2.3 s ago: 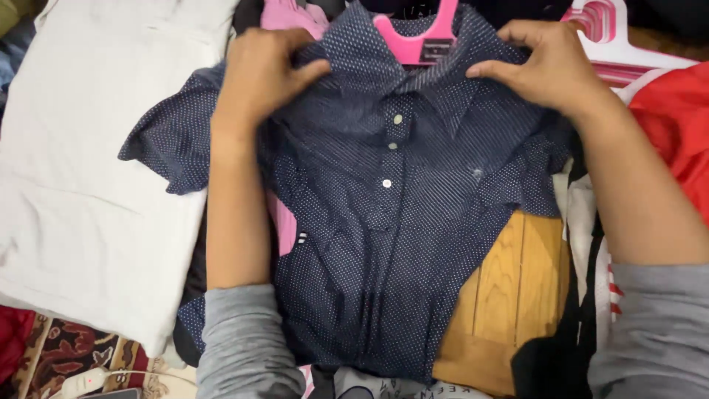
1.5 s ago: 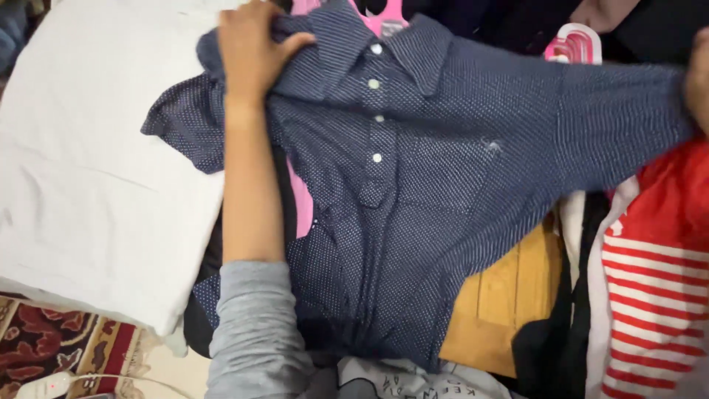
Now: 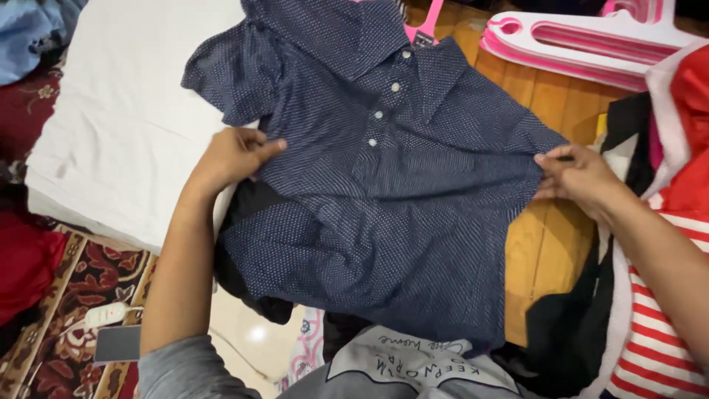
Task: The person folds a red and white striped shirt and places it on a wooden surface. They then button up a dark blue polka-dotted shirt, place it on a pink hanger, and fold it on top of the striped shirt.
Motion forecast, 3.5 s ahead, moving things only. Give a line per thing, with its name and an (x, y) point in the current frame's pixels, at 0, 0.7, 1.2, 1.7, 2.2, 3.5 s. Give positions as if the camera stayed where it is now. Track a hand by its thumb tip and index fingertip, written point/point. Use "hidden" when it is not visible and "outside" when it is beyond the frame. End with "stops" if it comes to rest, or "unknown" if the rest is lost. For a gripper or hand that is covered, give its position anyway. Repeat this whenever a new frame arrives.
dark blue polka-dotted shirt: (382, 183) (377, 194) (373, 193) (388, 201) (373, 188) (389, 121)
left hand: (287, 144)/(270, 153) (287, 186)/(258, 198) (207, 130)/(216, 154) (253, 219)/(246, 220) (161, 141)/(154, 128) (297, 2)/outside
right hand: (538, 158)/(543, 161) (508, 225)/(514, 235) (502, 250)/(489, 239) (541, 218)/(534, 222) (552, 227)/(561, 209) (503, 120)/(510, 113)

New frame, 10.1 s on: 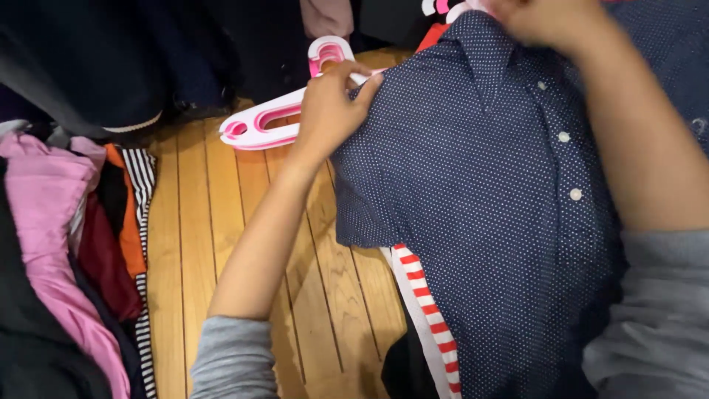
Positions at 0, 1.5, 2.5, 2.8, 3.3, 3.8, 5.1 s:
dark blue polka-dotted shirt: (521, 222) (500, 253) (485, 311) (578, 294) (580, 302) (555, 260) (583, 246)
pink plastic hanger: (445, 8) (519, 29) stops
left hand: (379, 78)/(371, 80) (290, 185)/(300, 190) (232, 176)/(255, 155) (424, 80)/(440, 46) (488, 140)/(486, 87) (682, 124)/(684, 81) (622, 19)/(650, 11)
right hand: (467, 23)/(489, 26) (390, 107)/(383, 76) (380, 248)/(353, 223) (498, 189)/(518, 152) (573, 171)/(570, 161) (707, 147)/(696, 159) (703, 160)/outside

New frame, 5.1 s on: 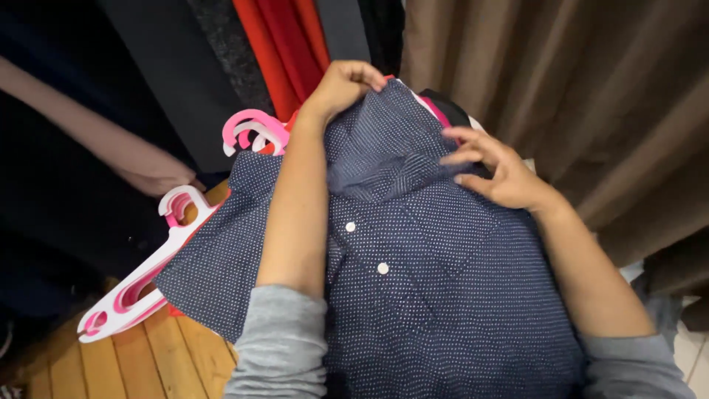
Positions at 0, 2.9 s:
dark blue polka-dotted shirt: (427, 277) (314, 373)
left hand: (373, 89)/(384, 79) (141, 383)/(87, 355)

